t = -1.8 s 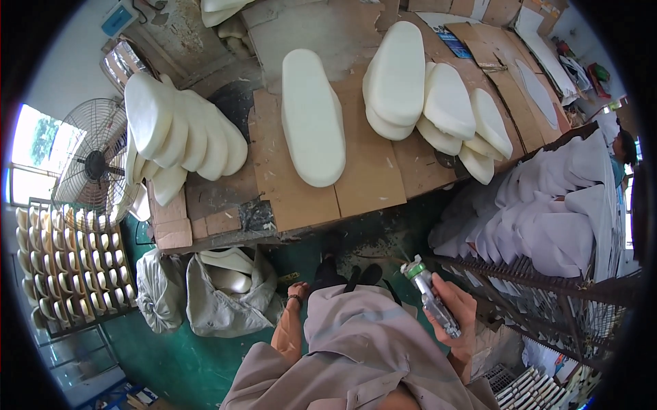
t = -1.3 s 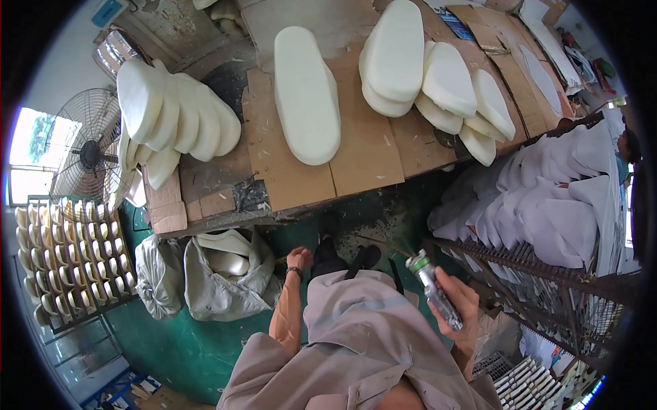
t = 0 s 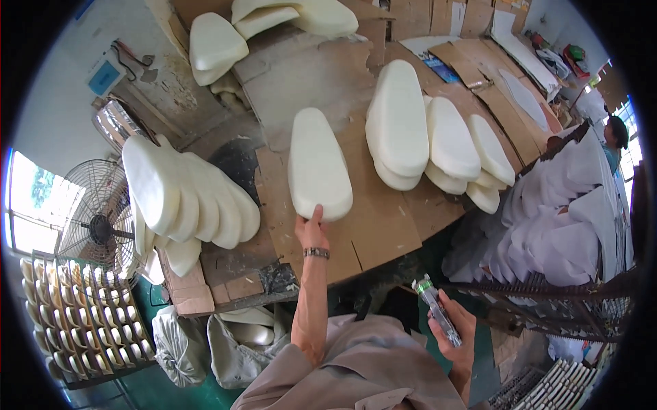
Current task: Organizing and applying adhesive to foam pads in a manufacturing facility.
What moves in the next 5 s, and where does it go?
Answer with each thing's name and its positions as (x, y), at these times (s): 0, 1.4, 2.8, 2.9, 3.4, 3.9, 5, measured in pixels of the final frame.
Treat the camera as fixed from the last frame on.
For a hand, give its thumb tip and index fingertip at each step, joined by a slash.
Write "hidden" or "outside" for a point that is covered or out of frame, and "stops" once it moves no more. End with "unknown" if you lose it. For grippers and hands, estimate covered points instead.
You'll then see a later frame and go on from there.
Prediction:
metal spray gun with green ring: (436, 310) (387, 235) (442, 291) (447, 286) (452, 306) (466, 328) (500, 321)
cream foam seat pad: (318, 164) (203, 32) (196, 43) stops
cream foam seat pad: hidden (307, 161) (331, 192) (329, 191) stops
left hand: (321, 207)/(311, 203) (200, 65)/(198, 66) (341, 246)/(324, 245) (339, 247)/(324, 245) (329, 255)/(333, 252) (331, 269)/(332, 267) (326, 248)/(326, 244)
right hand: (435, 319)/(442, 291) (399, 265)/(399, 234) (446, 303)/(452, 274) (447, 305)/(454, 276) (457, 321)/(460, 292) (468, 335)/(469, 311) (490, 327)/(496, 302)

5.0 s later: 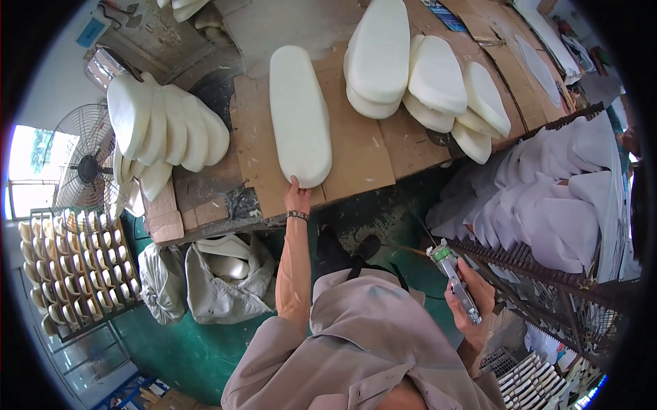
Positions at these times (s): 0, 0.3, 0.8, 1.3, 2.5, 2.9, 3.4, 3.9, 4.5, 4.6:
metal spray gun with green ring: (453, 280) (425, 250) (360, 183) (360, 184) (342, 122) (333, 127) (339, 131) stops
cream foam seat pad: (300, 117) (300, 114) outside outside hidden hidden hidden hidden hidden hidden
left hand: (294, 176)/(296, 173) (286, 164)/(289, 155) (242, 109)/(257, 88) outside (273, 309)/(270, 308) (336, 326)/(336, 326) (285, 331)/(285, 330) (283, 336)/(285, 335) (243, 267)/(244, 278) (241, 264)/(242, 278)
right hand: (450, 290)/(461, 258) (424, 261)/(431, 230) (363, 187)/(365, 178) (361, 195)/(367, 185) (339, 137)/(345, 112) (340, 150)/(336, 129) (280, 247)/(278, 234) (252, 269)/(255, 259) (227, 252)/(223, 232) (225, 252)/(221, 230)

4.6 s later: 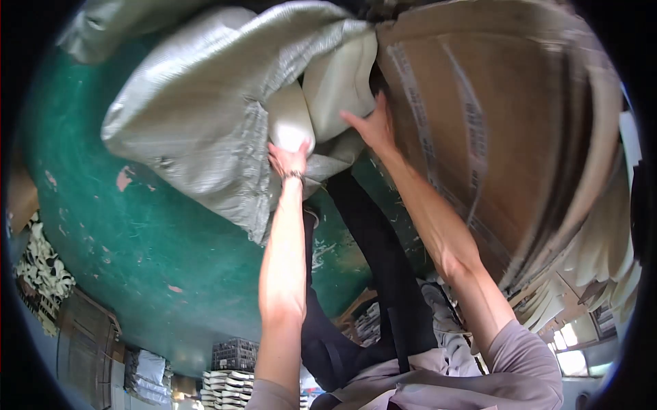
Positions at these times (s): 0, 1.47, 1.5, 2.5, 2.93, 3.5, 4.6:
metal spray gun with green ring: (512, 300) (512, 300) (512, 300) (512, 300) (512, 300) (512, 300) (500, 317)
cream foam seat pad: (291, 118) outside outside outside (566, 387) (552, 293) (548, 295)
cream foam seat pad: (340, 84) (520, 392) (523, 389) (549, 291) (565, 339) hidden hidden
left hand: (309, 141)/(266, 141) outside outside unknown
right hand: (342, 115)/(382, 89) (494, 391)/(536, 372) (497, 390)/(537, 367) (553, 290)/(556, 272) (527, 382)/(550, 352) (531, 315)/(530, 299) (495, 322)/(501, 317)

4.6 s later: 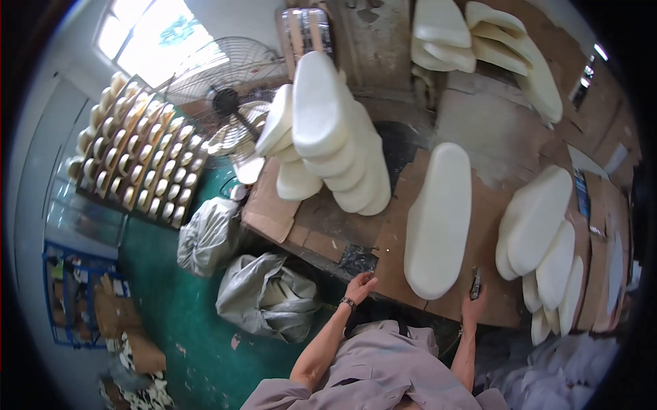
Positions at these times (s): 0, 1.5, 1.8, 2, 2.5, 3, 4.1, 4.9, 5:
metal spray gun with green ring: (475, 284) (483, 383) (477, 391) (472, 393) (476, 390) (470, 408) outside (490, 406) (494, 395)
left hand: (376, 277)/(371, 272) outside outside/(381, 402) (396, 292)/(400, 273) (345, 341)/(345, 337) (362, 315)/(360, 310) (379, 324)/(378, 317) (411, 283)/(410, 275) (412, 285)/(410, 272)
right hand: (469, 293)/(479, 283) (472, 398)/(495, 375) (467, 400)/(489, 380) (464, 399)/(488, 379) (467, 397)/(491, 378) outside/(483, 397) outside outside/(503, 395) (487, 402)/(506, 383)

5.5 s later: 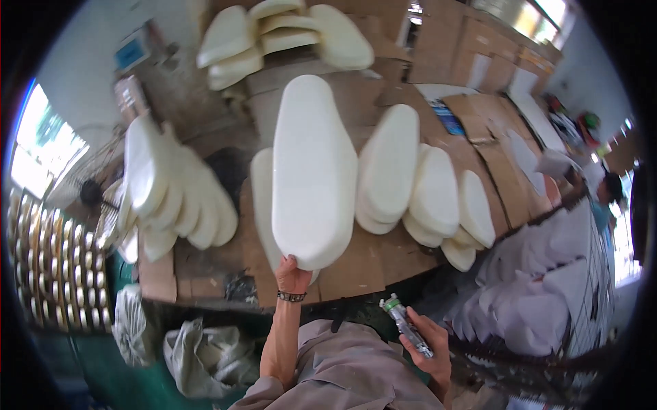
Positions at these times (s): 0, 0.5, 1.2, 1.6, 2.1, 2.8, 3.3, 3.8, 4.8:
metal spray gun with green ring: (406, 325) (408, 330) (390, 342) (404, 370) (408, 389) (420, 386) (421, 368) (407, 358) (361, 303)
cream foam seat pad: (312, 172) (392, 159) (387, 165) stops
cream foam seat pad: (262, 200) (262, 200) (262, 200) (262, 200) (262, 200) (262, 200) (293, 222) (293, 207) outside
left hand: (289, 257)/(293, 234) (385, 199)/(383, 192) (281, 334)/(281, 334) (289, 354)/(287, 349) (293, 350)/(291, 347) (286, 294)/(281, 289) (288, 271)/(287, 268) (275, 227)/(274, 224) (193, 26)/(199, 21)
right hand: (405, 335)/(412, 307) (403, 343)/(415, 315) (389, 354)/(393, 325) (404, 381)/(408, 356) (414, 394)/(413, 372) (422, 394)/(424, 373) (418, 378)/(428, 353) (406, 366)/(414, 344) (364, 319)/(368, 293)

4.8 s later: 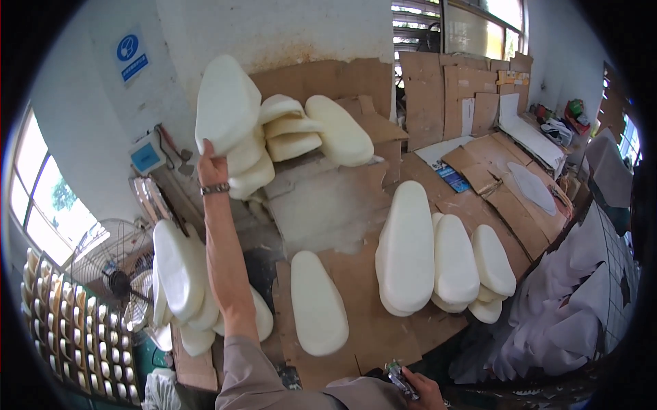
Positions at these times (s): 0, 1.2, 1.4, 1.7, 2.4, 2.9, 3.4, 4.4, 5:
metal spray gun with green ring: (400, 379) (397, 381) (403, 388) (422, 403) outside outside outside outside outside
cream foam seat pad: (318, 303) (318, 303) (317, 305) (341, 311) (346, 320) stops
left hand: (204, 140)/(208, 133) (300, 372)/(309, 370) (308, 331)/(315, 327) (346, 360)/(343, 351) (346, 368)/(347, 363) (341, 374)/(347, 367) (332, 376)/(343, 369) (330, 373)/(343, 366) (339, 359)/(344, 349)
right hand: (405, 391)/(405, 370) (400, 391)/(397, 367) (404, 397)/(402, 374) outside/(424, 390) outside/(447, 400) outside outside outside outside

